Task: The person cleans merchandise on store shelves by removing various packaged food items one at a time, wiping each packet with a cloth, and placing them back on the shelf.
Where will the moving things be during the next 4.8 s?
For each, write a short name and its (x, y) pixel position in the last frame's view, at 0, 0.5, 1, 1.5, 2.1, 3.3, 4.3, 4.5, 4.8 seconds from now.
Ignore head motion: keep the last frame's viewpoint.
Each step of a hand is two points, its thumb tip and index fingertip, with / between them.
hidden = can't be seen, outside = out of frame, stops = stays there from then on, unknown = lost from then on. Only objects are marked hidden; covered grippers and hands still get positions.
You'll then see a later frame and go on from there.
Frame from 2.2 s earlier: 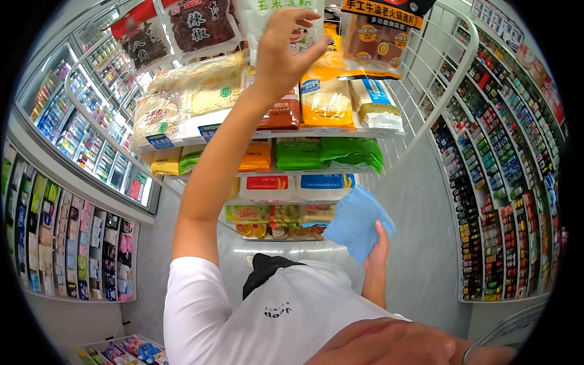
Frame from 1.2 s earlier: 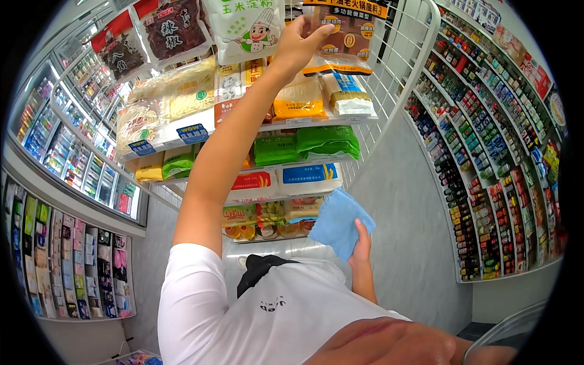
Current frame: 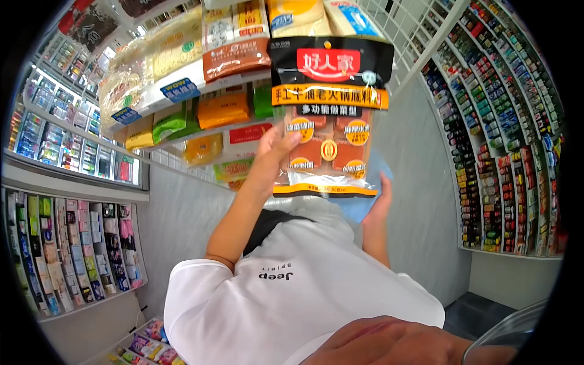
blue cleaning cloth: (372, 182) (366, 170) (324, 171) (323, 161) (338, 133) (337, 186) (337, 148) (333, 150) (331, 143)
black and orange hot pot base packet: (328, 119) (300, 167) (304, 163) (308, 158) (323, 171) (310, 159) (326, 177) stops
left hand: (296, 133)/(303, 121) (275, 187)/(291, 171) (287, 180)/(293, 157) (286, 180)/(298, 155) (313, 187)/(319, 164) (277, 156)/(302, 145) (312, 200)/(318, 172) stops
right hand: (380, 172)/(362, 161) (386, 170)/(372, 161) (305, 206)/(303, 175) (307, 191)/(301, 163) (321, 155)/(322, 128) (328, 213)/(322, 193) (316, 168)/(311, 140) (314, 180)/(307, 145) (312, 170)/(311, 136)

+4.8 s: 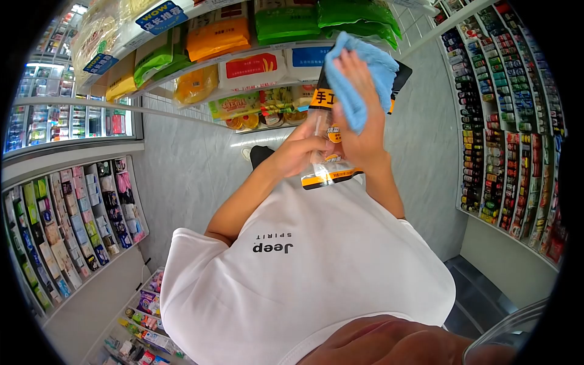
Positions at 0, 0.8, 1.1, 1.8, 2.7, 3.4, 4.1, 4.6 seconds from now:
blue cleaning cloth: (360, 75) (364, 94) (341, 102) (337, 138) (383, 85) (327, 89) (363, 106) (388, 121)
black and orange hot pot base packet: (345, 117) (343, 110) (346, 113) (333, 84) (343, 101) (386, 110) (336, 117) (325, 115)
left hand: (328, 144)/(338, 111) (324, 133)/(333, 101) (294, 100)/(334, 101) (285, 85)/(317, 72) (307, 105)/(334, 89) (343, 143)/(364, 131) (294, 115)/(306, 93) (282, 105)/(311, 99)
right hand: (333, 105)/(336, 63) (342, 120)/(345, 88) (329, 136)/(318, 105) (330, 173)/(318, 151) (372, 107)/(374, 72) (395, 134)/(368, 112) (372, 120)/(350, 115) (408, 107)/(382, 93)

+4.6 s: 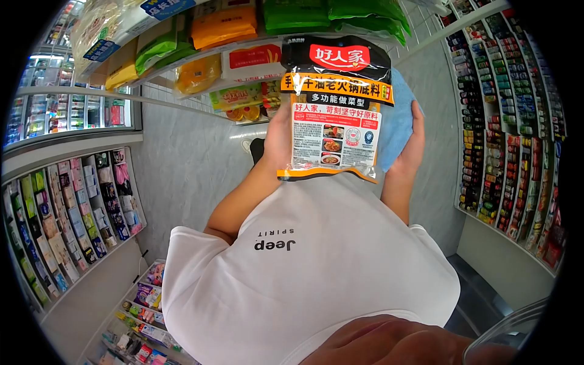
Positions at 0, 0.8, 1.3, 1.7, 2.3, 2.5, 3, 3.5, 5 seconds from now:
blue cleaning cloth: (397, 117) (371, 87) (372, 74) (355, 83) (319, 119) (324, 120) (374, 95) (390, 115) (452, 80)
black and orange hot pot base packet: (335, 108) (319, 110) (329, 113) (329, 122) (338, 94) (338, 94) (331, 98) (343, 79) outside
left hand: (291, 96)/(321, 91) (279, 97)/(333, 96) (297, 100)/(345, 105) (322, 102)/(356, 113) (303, 85)/(347, 87) (292, 83)/(339, 77) (311, 79)/(367, 85) (317, 63)/(369, 65) unknown
right hand: (417, 104)/(392, 88) (355, 124)/(368, 80) (355, 97)/(372, 60) (333, 112)/(344, 67) (306, 174)/(290, 143) (305, 171)/(291, 141) (351, 125)/(360, 84) (360, 150)/(373, 104) (496, 55)/(474, 21)

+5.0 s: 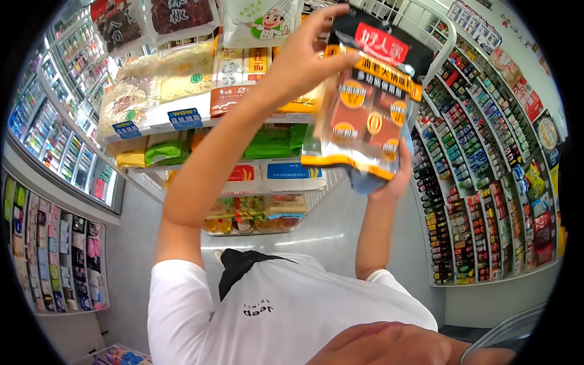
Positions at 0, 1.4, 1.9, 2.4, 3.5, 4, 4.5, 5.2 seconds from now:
blue cleaning cloth: (372, 178) hidden hidden (308, 227) (302, 253) (299, 260) (278, 253) (273, 250)
black and orange hot pot base packet: (367, 99) hidden hidden (349, 51) (341, 16) stops

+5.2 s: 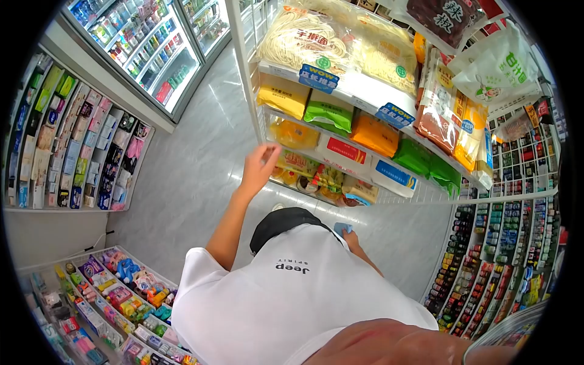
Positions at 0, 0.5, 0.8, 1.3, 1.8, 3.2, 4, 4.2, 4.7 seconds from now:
clear packet of pale noodles: (306, 43) (306, 43) (306, 43) (306, 43) (306, 43) (306, 43) (340, 52) stops
left hand: (277, 152)/(278, 149) (303, 47)/(295, 24) (310, 49)/(289, 16) (316, 44)/(303, 17) (319, 49)/(298, 21) (323, 50)/(281, 25) (341, 52)/(312, 26) (331, 39)/(305, 21) (326, 40)/(318, 29)

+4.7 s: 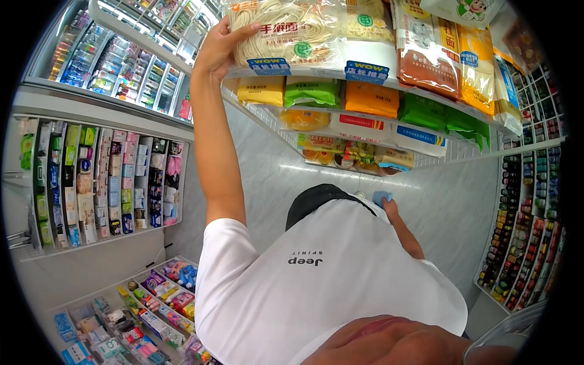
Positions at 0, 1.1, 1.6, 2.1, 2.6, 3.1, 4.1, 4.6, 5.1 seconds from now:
blue cleaning cloth: (381, 198) (376, 197) (388, 169) (402, 172) (419, 182) (377, 173) (361, 167) (377, 159) (399, 178)
clear packet of pale noodles: (285, 32) (336, 169) (354, 187) (356, 186) (359, 187) (356, 179) (362, 173) (361, 175) (375, 173)
left hand: (258, 27)/(255, 18) (310, 164)/(322, 153) (336, 162)/(347, 163) (323, 154)/(346, 155) (327, 156)/(357, 160) (329, 150)/(361, 154) (338, 148)/(364, 150) (342, 151)/(370, 155) (380, 192)/(380, 151)
right hand: (382, 196)/(385, 200) (378, 194)/(377, 194) (394, 169)/(391, 163) (400, 174)/(400, 167) (433, 184)/(428, 177) (365, 196)/(375, 169) (354, 197)/(349, 174) (366, 180)/(375, 154) (391, 195)/(384, 172)

